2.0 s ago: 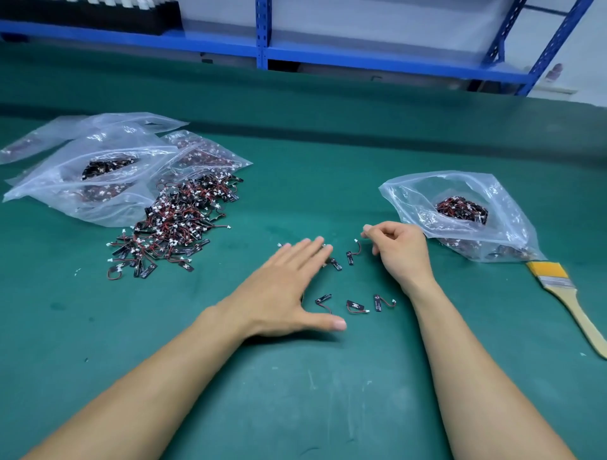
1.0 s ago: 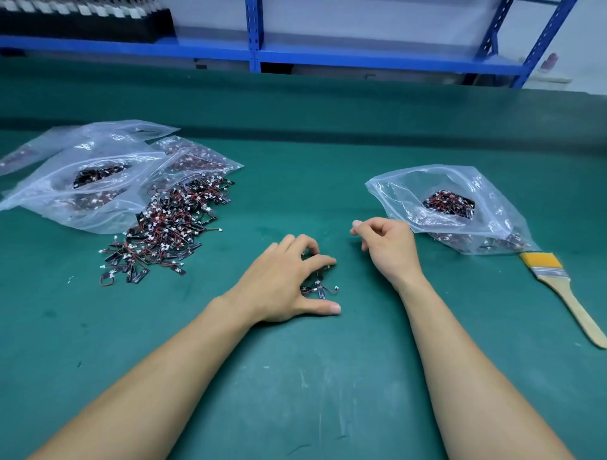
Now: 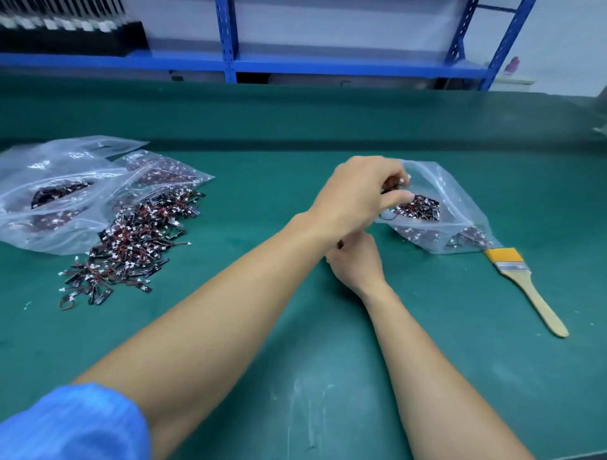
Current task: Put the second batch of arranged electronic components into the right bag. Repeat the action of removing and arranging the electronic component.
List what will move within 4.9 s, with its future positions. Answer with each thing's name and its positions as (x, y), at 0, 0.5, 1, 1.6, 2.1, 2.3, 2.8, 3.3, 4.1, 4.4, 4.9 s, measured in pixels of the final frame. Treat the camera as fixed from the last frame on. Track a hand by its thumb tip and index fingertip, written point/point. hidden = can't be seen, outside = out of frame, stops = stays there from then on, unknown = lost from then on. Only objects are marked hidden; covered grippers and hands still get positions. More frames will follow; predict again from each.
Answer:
small tangle of wired components: hidden (337, 242) (339, 241) (339, 247) (301, 254) (295, 255) hidden hidden hidden hidden hidden
left hand: (409, 193)/(406, 184) (338, 211)/(353, 202) (252, 305)/(252, 285) (370, 196)/(372, 181) (265, 223)/(301, 233) (270, 231)/(304, 242) (340, 201)/(361, 185) (311, 230)/(328, 208) (250, 249)/(237, 232) (267, 299)/(274, 276) (237, 280)/(245, 271)
right hand: (329, 242)/(337, 257) (318, 237)/(322, 252) (317, 230)/(319, 250) (320, 240)/(315, 246) (265, 258)/(285, 213) (266, 266)/(294, 208) (309, 244)/(307, 254) (299, 248)/(305, 263) (298, 250)/(294, 258) (296, 249)/(293, 256) (256, 283)/(257, 264)

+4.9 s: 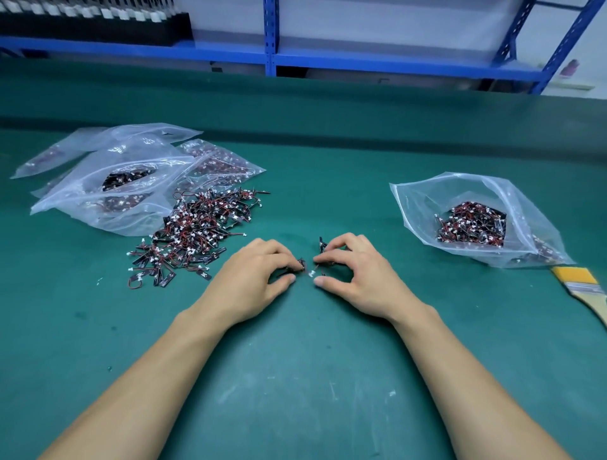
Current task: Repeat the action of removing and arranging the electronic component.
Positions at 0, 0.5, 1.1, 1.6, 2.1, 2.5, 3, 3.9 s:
tangled cluster of wired components: (323, 250) (343, 250) (337, 239) stops
small component with red wire: hidden (288, 254) (295, 264) (288, 266) (300, 276) (299, 273) (298, 265) (300, 291)
small component with red wire: hidden hidden (306, 261) (317, 255) (329, 255) (324, 256) (326, 259) (326, 287)
left hand: (294, 275)/(303, 267) (278, 267)/(290, 243) (298, 271)/(296, 238) (291, 263)/(285, 259) (301, 278)/(298, 274) (301, 274)/(299, 269) (299, 266)/(296, 261) (266, 252)/(284, 239)
right hand: (314, 280)/(313, 260) (334, 262)/(332, 242) (298, 273)/(301, 258) (327, 260)/(325, 257) (336, 254)/(333, 249) (330, 254)/(328, 249) (330, 261)/(332, 257) (341, 260)/(333, 260)

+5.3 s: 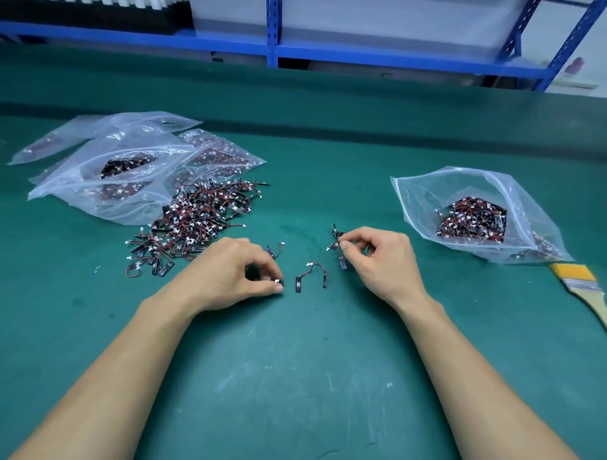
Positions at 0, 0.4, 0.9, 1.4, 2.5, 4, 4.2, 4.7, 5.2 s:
tangled cluster of wired components: (339, 242) (339, 242) (339, 241) (340, 241) (344, 257) (370, 236) (365, 227) (340, 249) (362, 233)
small component with red wire: (272, 252) (272, 254) (271, 256) (264, 271) hidden hidden hidden (263, 279) (263, 279)
left hand: (284, 289)/(283, 281) (288, 289)/(282, 273) (266, 256)/(276, 252) (263, 272)/(268, 266) (297, 259)/(302, 252) (336, 295)/(339, 274) (309, 260)/(308, 250) (265, 232)/(267, 233) (255, 233)/(259, 230)
right hand: (346, 244)/(340, 247) (348, 243)/(342, 246) (351, 241)/(346, 244) (342, 265)/(344, 263) (370, 265)/(336, 245) (367, 235)/(367, 239) (368, 229)/(367, 233) (341, 247)/(339, 249) (363, 236)/(357, 235)

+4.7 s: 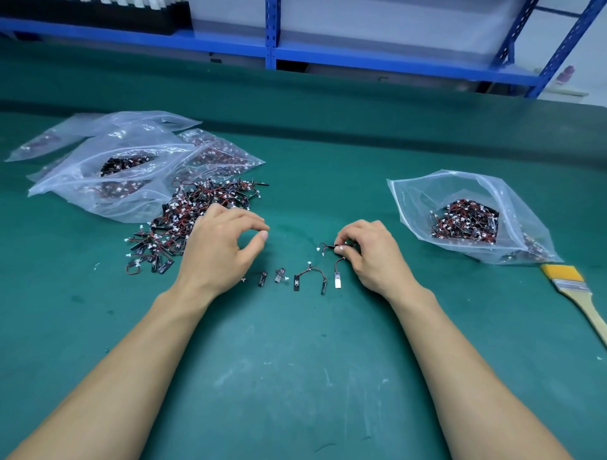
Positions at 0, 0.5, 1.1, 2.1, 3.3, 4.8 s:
tangled cluster of wired components: (338, 248) (360, 233) (313, 248) (322, 241) (300, 258) (301, 259)
small component with red wire: hidden hidden hidden (262, 315) (252, 327) (252, 327)
left hand: (264, 231)/(266, 232) (254, 232)/(258, 229) (307, 262)/(308, 247) (263, 305)/(268, 310) (296, 269)/(284, 274) (308, 273)/(290, 280)
right hand: (339, 247)/(336, 249) (361, 236)/(354, 235) (318, 242)/(315, 240) (324, 238)/(322, 238) (305, 256)/(303, 254) (304, 258)/(307, 259)

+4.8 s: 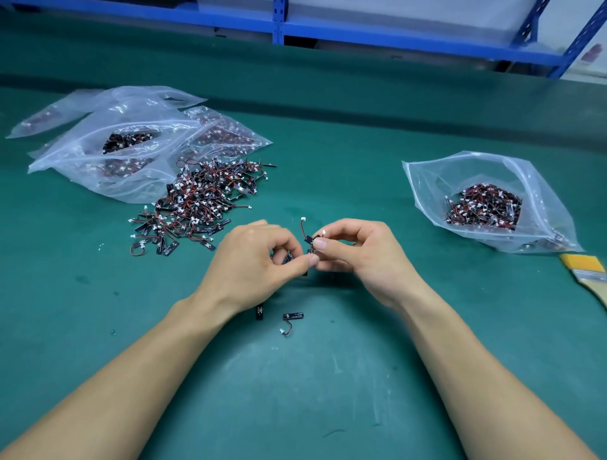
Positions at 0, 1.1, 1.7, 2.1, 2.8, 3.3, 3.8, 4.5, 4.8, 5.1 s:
tangled cluster of wired components: (311, 243) (334, 252) (327, 252) (330, 253) (339, 273) (339, 270) (338, 267) (333, 254) (331, 262) (337, 265)
small component with red wire: (292, 318) (292, 318) (292, 318) (292, 318) (285, 328) (300, 316) (300, 306) stops
left hand: (319, 258)/(299, 265) (315, 264)/(302, 273) (317, 267)/(306, 277) (324, 276)/(317, 289) (310, 327)/(301, 321) (311, 320)/(307, 303) (314, 300)/(316, 293) (327, 277)/(315, 291) (328, 282)/(319, 286) (333, 295)/(319, 301)
right hand: (314, 242)/(317, 244) (348, 253)/(346, 240) (336, 252)/(337, 244) (337, 252)/(339, 244) (345, 270)/(346, 264) (344, 268)/(346, 262) (343, 266)/(345, 259) (338, 251)/(344, 244) (334, 261)/(341, 255) (342, 265)/(350, 258)

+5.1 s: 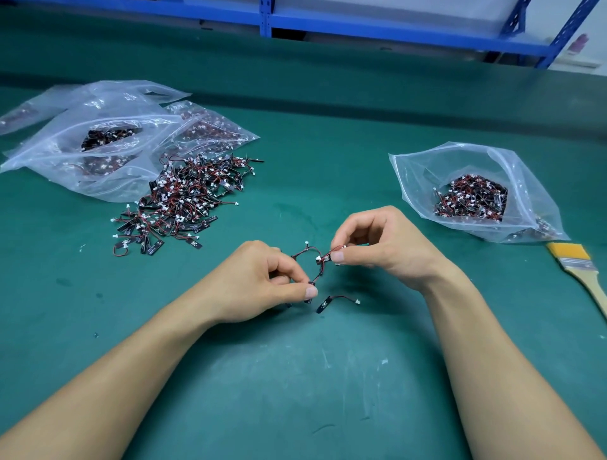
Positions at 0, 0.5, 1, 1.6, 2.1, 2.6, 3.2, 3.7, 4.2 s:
small component with red wire: hidden (311, 283) (313, 286) (314, 288) (309, 295) (311, 306) stops
small component with red wire: hidden hidden hidden hidden (360, 263) (366, 295) stops
left hand: (319, 290)/(306, 296) (316, 278)/(312, 282) (315, 279)/(313, 286) (317, 281)/(313, 289) (318, 294)/(301, 299) (295, 250)/(284, 262) (258, 224)/(258, 233) (263, 226)/(266, 232) (257, 226)/(263, 223)
right hand: (329, 260)/(336, 252) (324, 251)/(338, 233) (334, 238)/(340, 227) (318, 244)/(337, 235) (363, 261)/(374, 243) (378, 290)/(377, 259) (355, 256)/(365, 249) (349, 243)/(359, 246) (352, 244)/(360, 248)

